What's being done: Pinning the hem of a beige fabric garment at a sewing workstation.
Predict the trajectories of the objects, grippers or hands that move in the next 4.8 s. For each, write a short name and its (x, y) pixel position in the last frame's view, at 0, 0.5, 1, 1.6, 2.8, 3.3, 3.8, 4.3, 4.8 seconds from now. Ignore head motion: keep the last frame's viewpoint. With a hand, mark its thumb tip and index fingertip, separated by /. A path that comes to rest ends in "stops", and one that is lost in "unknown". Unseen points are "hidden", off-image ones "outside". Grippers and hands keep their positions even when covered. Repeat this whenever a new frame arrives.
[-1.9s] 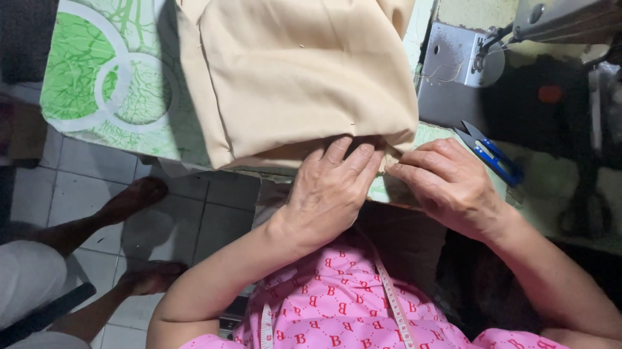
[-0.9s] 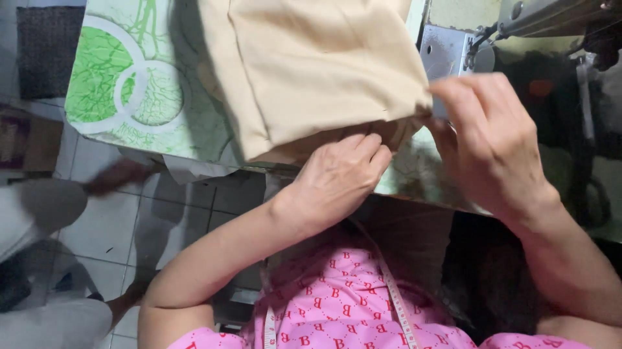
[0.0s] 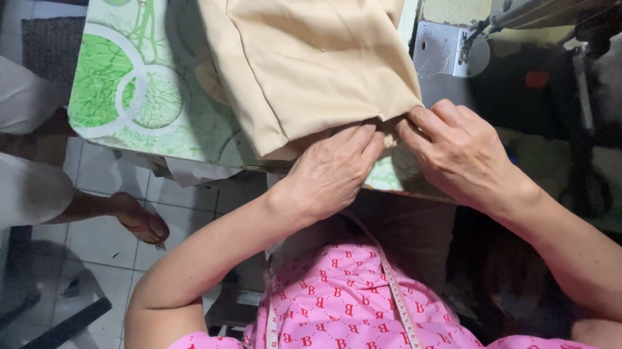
beige elastic-waist shorts: (311, 53) (308, 54) (308, 53) (307, 51) (306, 47) (308, 41) (312, 31) (311, 40) (308, 40)
left hand: (359, 159)/(376, 147) (367, 154)/(374, 123) (375, 126)/(367, 141) (365, 123)/(374, 118) (375, 131)/(379, 123) (369, 145)/(371, 147) (364, 141)/(364, 149) (361, 140)/(362, 130) (347, 145)/(348, 131)
right hand: (415, 128)/(400, 121) (408, 134)/(402, 134) (400, 134)/(393, 130) (394, 124)/(401, 120) (399, 122)/(401, 110) (402, 148)/(388, 130) (402, 135)/(386, 123) (401, 131)/(388, 121) (395, 131)/(388, 121)

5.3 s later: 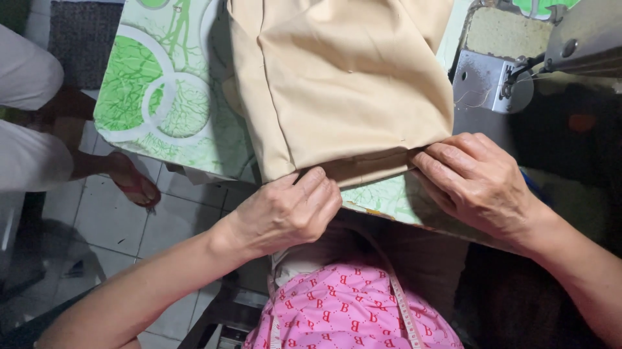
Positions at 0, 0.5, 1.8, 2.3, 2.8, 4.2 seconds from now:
beige elastic-waist shorts: (340, 70) (335, 70) (334, 64) (332, 63) (331, 62) (316, 56)
left hand: (333, 188)/(327, 192) (332, 182)/(329, 182) (324, 156)/(334, 168) (333, 160)/(385, 146) (337, 168)/(385, 145) (400, 177)/(400, 170)
right hand: (417, 170)/(413, 158) (415, 167)/(409, 156) (412, 146)/(424, 145) (411, 146)/(426, 141) (418, 144)/(424, 140) (422, 121)/(419, 104)

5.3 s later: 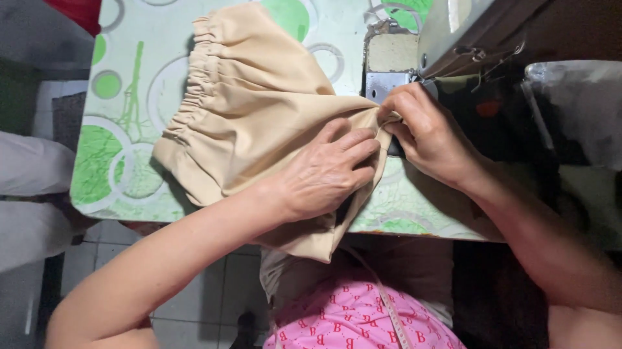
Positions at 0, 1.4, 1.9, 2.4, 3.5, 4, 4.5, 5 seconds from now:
beige elastic-waist shorts: (267, 131) (277, 131) (279, 129) (285, 127) (300, 96) (300, 94) (306, 97) (308, 95)
left hand: (366, 177)/(362, 174) (378, 161)/(381, 141) (376, 159)/(386, 130) (385, 152)/(393, 122) (400, 115)/(406, 93) (399, 115)/(405, 92) (422, 190)/(395, 172) (370, 196)/(355, 183)
right hand: (383, 126)/(377, 115) (394, 140)/(389, 136) (394, 140)/(388, 136) (405, 132)/(398, 129) (420, 104)/(415, 99) (421, 106)/(415, 100) (428, 115)/(415, 102) (403, 164)/(401, 158)

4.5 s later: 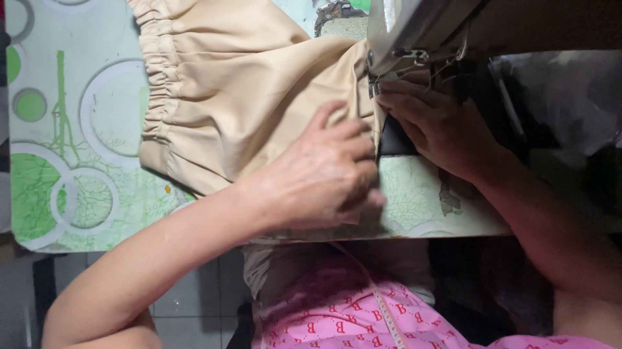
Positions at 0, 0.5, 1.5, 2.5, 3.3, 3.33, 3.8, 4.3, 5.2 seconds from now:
beige elastic-waist shorts: (255, 102) (252, 104) (257, 133) (262, 131) (260, 133) (260, 133) (259, 134) (258, 136) (254, 133)
left hand: (384, 200)/(358, 180) (328, 211)/(312, 198) (379, 237)/(354, 219) (358, 198)/(362, 166) (362, 209)/(347, 204) (361, 212)/(348, 206) (356, 218)/(350, 224) (358, 215)/(347, 228) (375, 234)/(351, 209)
right hand: (394, 112)/(379, 98) (366, 169)/(364, 163) (384, 215)/(376, 202) (393, 217)/(377, 208) (387, 213)/(377, 204) (386, 213)/(377, 204) (388, 211)/(372, 199) (386, 213)/(370, 203) (372, 219)/(372, 215)

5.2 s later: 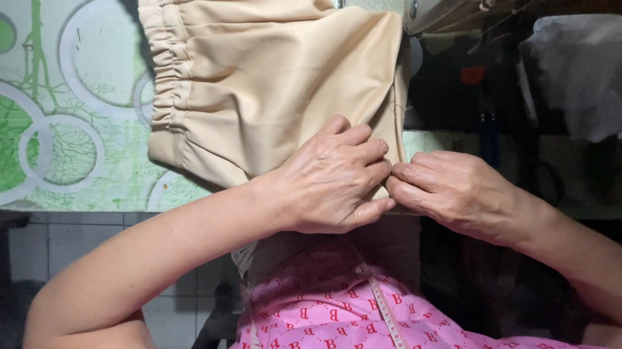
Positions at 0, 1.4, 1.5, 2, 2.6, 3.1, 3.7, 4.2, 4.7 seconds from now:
beige elastic-waist shorts: (274, 87) (280, 74) (279, 72) (276, 76) (279, 86) (282, 81) (287, 75) (279, 75) (277, 63)
left hand: (396, 204)/(370, 179) (380, 184)/(376, 175) (388, 181)/(375, 170) (396, 125)/(371, 118) (394, 140)/(381, 114) (399, 135)/(405, 98) (404, 126)/(408, 97) (399, 124)/(403, 97) (398, 110)/(401, 85)
right hand: (394, 189)/(392, 185) (401, 167)/(389, 136) (398, 173)/(390, 144) (410, 168)/(396, 152) (425, 167)/(401, 153) (421, 171)/(403, 154) (422, 176)/(403, 150) (414, 187)/(399, 155) (413, 165)/(395, 142)

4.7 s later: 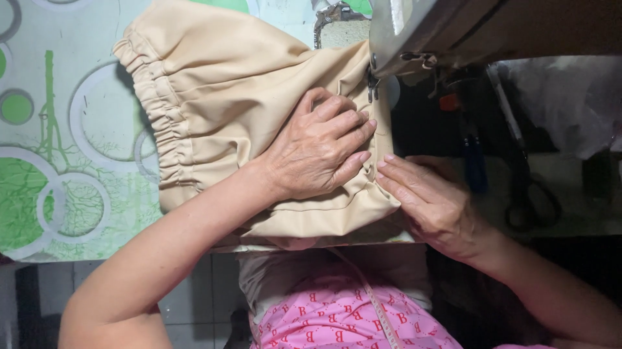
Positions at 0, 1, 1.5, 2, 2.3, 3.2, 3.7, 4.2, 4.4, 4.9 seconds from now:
beige elastic-waist shorts: (255, 116) (256, 119) (256, 113) (256, 97) (256, 83) (257, 71) (267, 106) (269, 112) (269, 115) (272, 120)
left hand: (370, 151)/(374, 125) (390, 200)/(362, 180) (382, 200)/(373, 164) (378, 181)/(377, 146) (377, 164)/(369, 136) (345, 160)/(329, 167) (375, 231)/(373, 217) (377, 242)/(375, 211) (380, 242)/(380, 210) (385, 227)/(379, 214)
right hand: (393, 200)/(375, 177) (388, 195)/(379, 170) (392, 190)/(381, 171) (392, 175)/(381, 160) (389, 162)/(379, 147) (389, 138)/(379, 125) (398, 130)/(377, 122) (414, 150)/(382, 144) (411, 155)/(381, 147) (393, 226)/(388, 207)

